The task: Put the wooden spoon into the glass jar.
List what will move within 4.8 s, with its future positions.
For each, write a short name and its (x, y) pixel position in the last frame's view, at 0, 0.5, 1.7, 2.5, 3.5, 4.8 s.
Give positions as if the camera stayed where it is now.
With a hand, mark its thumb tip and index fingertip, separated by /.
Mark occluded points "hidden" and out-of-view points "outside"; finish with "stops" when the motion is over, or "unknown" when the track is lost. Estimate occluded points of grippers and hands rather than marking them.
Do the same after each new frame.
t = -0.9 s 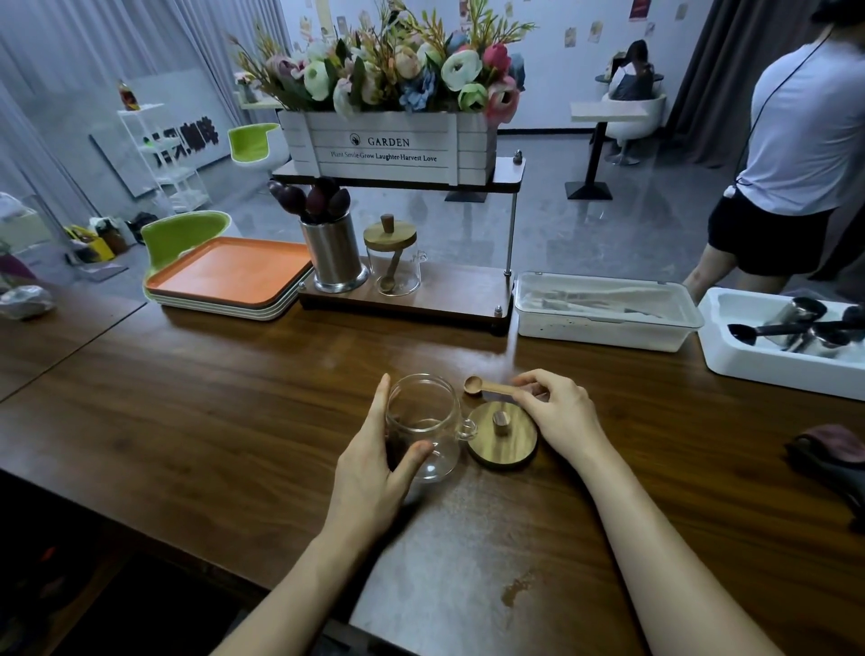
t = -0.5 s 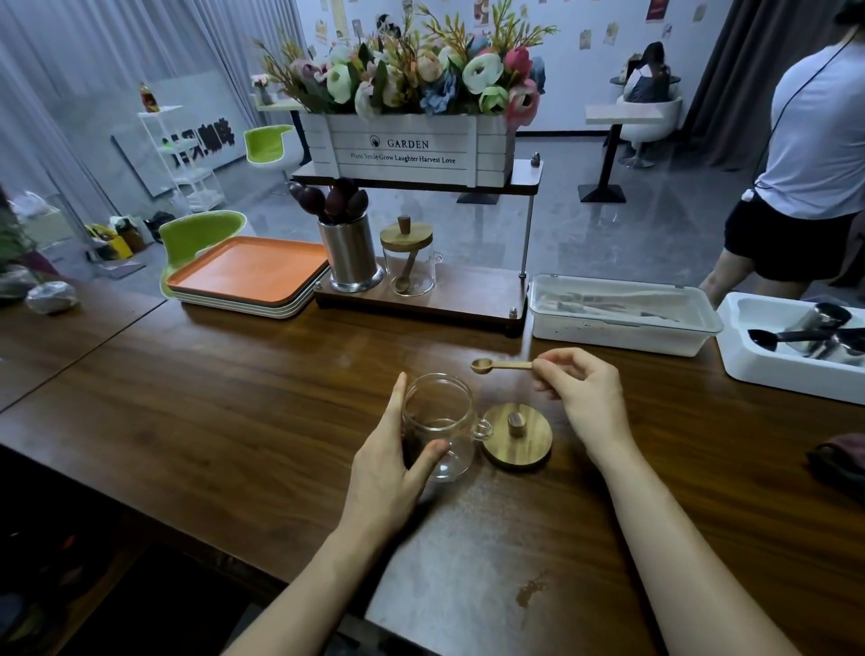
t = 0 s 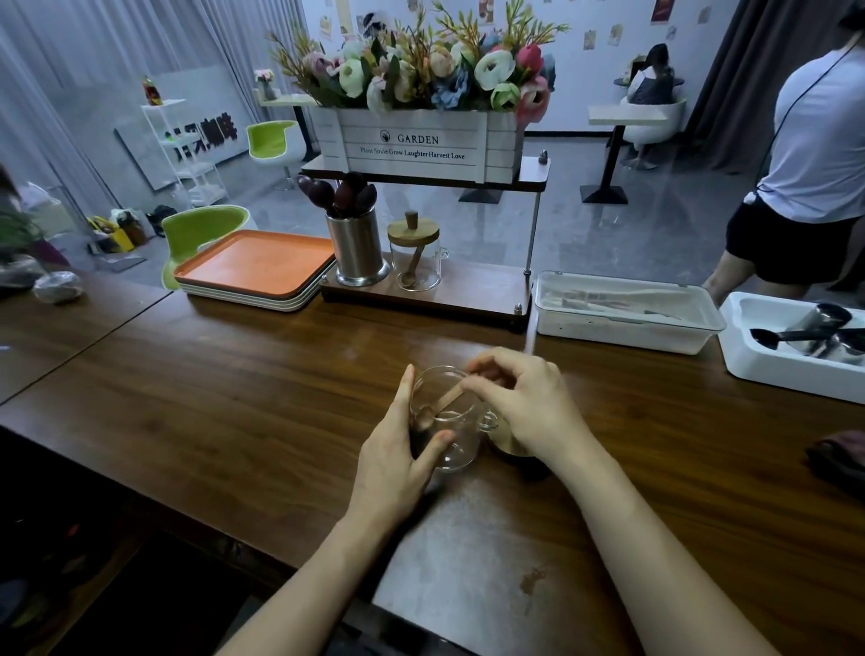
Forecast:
small wooden spoon: (442, 403) (444, 428) (443, 414) hidden hidden (473, 334)
clear glass jar with handle: (445, 418) (446, 419) (443, 420) (438, 424) (441, 423) (477, 326)
round wooden lid with knob: (506, 436) hidden (512, 427) (436, 373) (444, 384) (481, 288)
left hand: (452, 428)/(409, 363) (454, 429)/(409, 362) (446, 430)/(403, 363) (430, 425)/(418, 364) (435, 411)/(434, 353) (463, 313)/(450, 274)
right hand: (464, 382)/(466, 374) (445, 394)/(447, 399) (517, 429)/(525, 412) (448, 374)/(447, 355) (449, 396)/(468, 361) (497, 325)/(513, 292)

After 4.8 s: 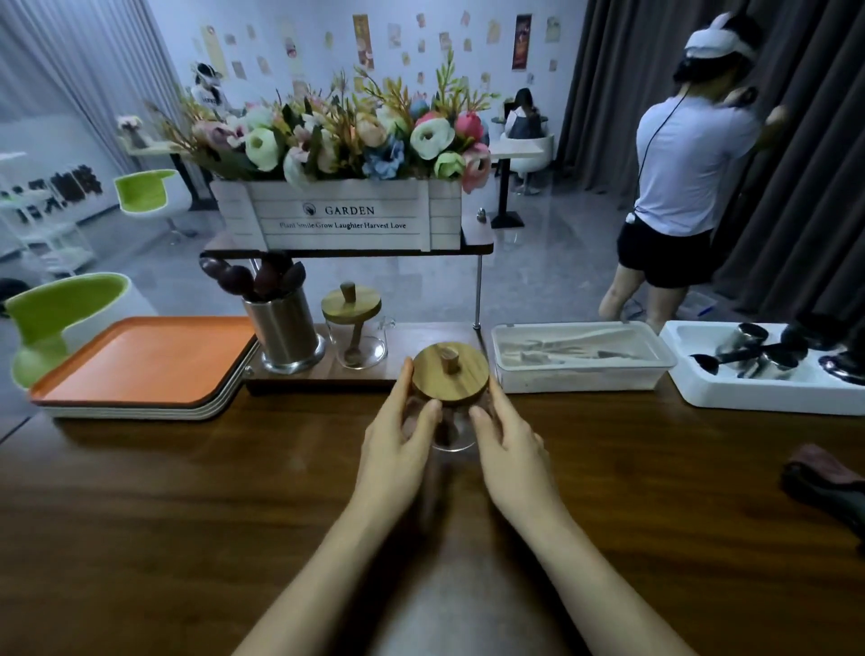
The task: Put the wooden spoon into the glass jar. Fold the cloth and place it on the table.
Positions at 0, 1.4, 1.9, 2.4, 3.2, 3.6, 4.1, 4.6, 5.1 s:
small wooden spoon: (447, 421) (439, 338) stops
clear glass jar with handle: (450, 411) (439, 335) stops
round wooden lid with knob: (450, 371) (438, 302) stops
purple and dark cloth: (827, 487) (827, 487) (837, 490) (707, 588) (688, 507) (671, 544) (659, 549) (617, 473) (583, 412)
left hand: (438, 406)/(412, 358) (519, 430)/(499, 376) (812, 570)/(798, 518) (677, 550)/(667, 515) (687, 527)/(690, 513) (660, 536)/(650, 534) (674, 585)/(651, 529) (601, 502)/(597, 456) (568, 427)/(563, 395)
right hand: (476, 410)/(484, 368) (604, 417)/(602, 385) outside outside/(745, 590) (768, 543)/(755, 517) (735, 542)/(722, 538) (724, 563)/(697, 521) (672, 500)/(664, 458) (623, 425)/(623, 394)

